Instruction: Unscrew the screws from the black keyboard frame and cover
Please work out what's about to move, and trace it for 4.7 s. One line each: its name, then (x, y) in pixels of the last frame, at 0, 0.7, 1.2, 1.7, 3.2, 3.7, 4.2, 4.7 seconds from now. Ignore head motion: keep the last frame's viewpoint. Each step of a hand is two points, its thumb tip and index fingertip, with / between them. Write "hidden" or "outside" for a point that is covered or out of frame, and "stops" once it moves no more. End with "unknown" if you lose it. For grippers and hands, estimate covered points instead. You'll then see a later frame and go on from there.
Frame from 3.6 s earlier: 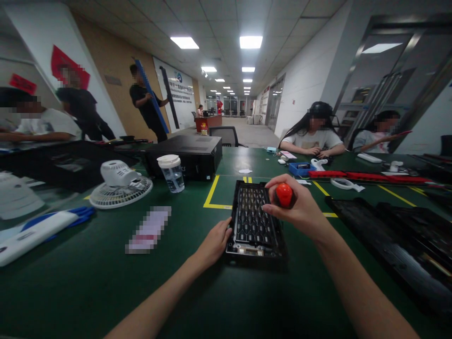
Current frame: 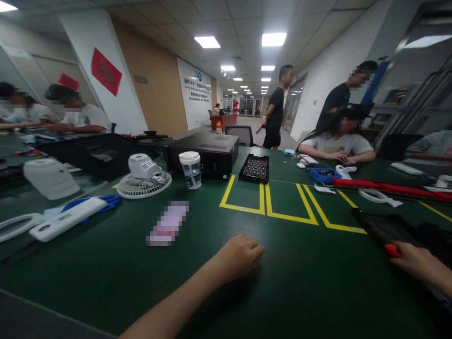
red and black screwdriver: (395, 251) (298, 226) (266, 211) hidden (344, 202) (422, 215) (421, 218) (367, 213)
black keyboard back cover: (407, 252) (318, 260) (292, 242) (278, 229) (298, 244) stops
left hand: (261, 257)/(262, 254) (262, 255)/(262, 247) (263, 253)/(260, 235) (245, 254)/(249, 245) (248, 270)/(253, 243) (255, 267)/(259, 256) (266, 266)/(265, 249) (274, 240)/(275, 232)
right hand: (387, 258)/(391, 255) (296, 234)/(294, 230) (265, 218)/(267, 213) unknown

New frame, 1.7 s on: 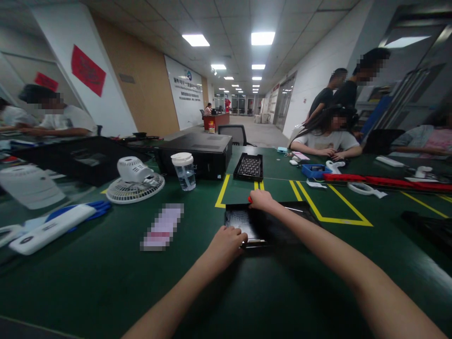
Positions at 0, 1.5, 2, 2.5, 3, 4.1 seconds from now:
red and black screwdriver: hidden (331, 196) (397, 204) (396, 207) (351, 205) (336, 202)
black keyboard back cover: (273, 225) (293, 238) stops
left hand: (242, 252)/(245, 243) (244, 267)/(249, 241) (252, 264)/(255, 253) (261, 262)/(260, 246) (269, 236)/(270, 228) (265, 228)/(264, 228)

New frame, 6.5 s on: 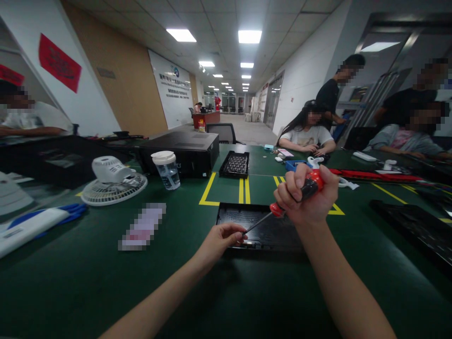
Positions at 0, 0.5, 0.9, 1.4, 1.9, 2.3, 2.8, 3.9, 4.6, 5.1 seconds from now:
red and black screwdriver: (288, 202) (286, 202) (284, 203) (285, 203) (260, 211) (260, 211) (259, 211) (257, 213) stops
left hand: (243, 234)/(245, 231) (243, 235)/(244, 232) (243, 236)/(245, 232) (231, 223)/(234, 219) (219, 224)/(218, 214) stops
right hand: (325, 162)/(304, 188) (324, 167)/(305, 192) (321, 166)/(304, 191) (312, 166)/(297, 189) (263, 181)/(259, 196) (262, 182)/(257, 197) (260, 183)/(258, 198) (264, 184)/(255, 199) (264, 187)/(255, 201) (261, 191)/(252, 205)

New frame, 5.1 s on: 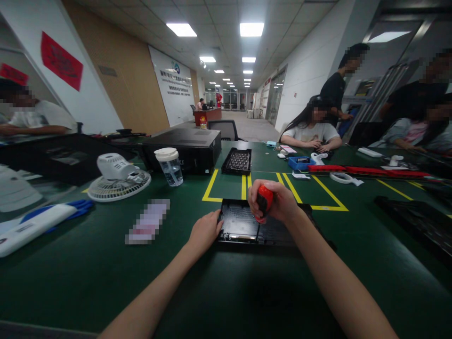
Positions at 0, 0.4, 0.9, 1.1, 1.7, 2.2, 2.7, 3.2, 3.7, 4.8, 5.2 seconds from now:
right hand: (266, 185)/(257, 199) (267, 189)/(255, 200) (268, 186)/(257, 197) (270, 184)/(258, 194) (268, 186)/(258, 194) (266, 187)/(259, 195) (262, 186)/(258, 194) (261, 184)/(260, 185) (270, 180)/(260, 190) (273, 187)/(261, 193) (275, 188)/(265, 191)

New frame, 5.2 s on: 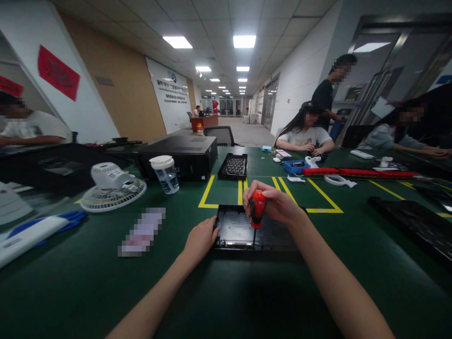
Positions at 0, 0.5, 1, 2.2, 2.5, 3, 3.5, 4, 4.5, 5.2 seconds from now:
right hand: (264, 194)/(255, 197) (264, 193)/(257, 192) (265, 194)/(257, 192) (258, 195)/(254, 194) (255, 196)/(256, 194) (257, 191)/(264, 194) (256, 192)/(266, 195) (252, 195)/(258, 192) (265, 190)/(252, 193) (262, 193)/(254, 196)

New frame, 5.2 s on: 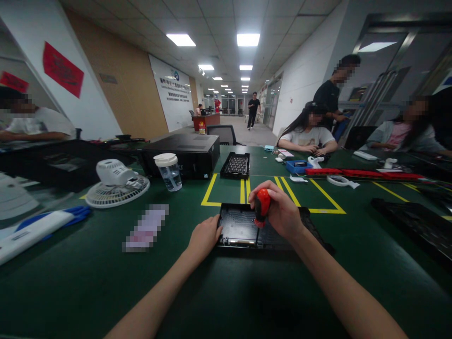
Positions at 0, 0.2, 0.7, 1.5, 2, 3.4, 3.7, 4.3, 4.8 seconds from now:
right hand: (269, 191)/(261, 194) (270, 190)/(261, 191) (270, 190)/(261, 191) (266, 193)/(258, 190) (265, 193)/(261, 190) (265, 194)/(269, 193) (266, 195)/(271, 194) stops

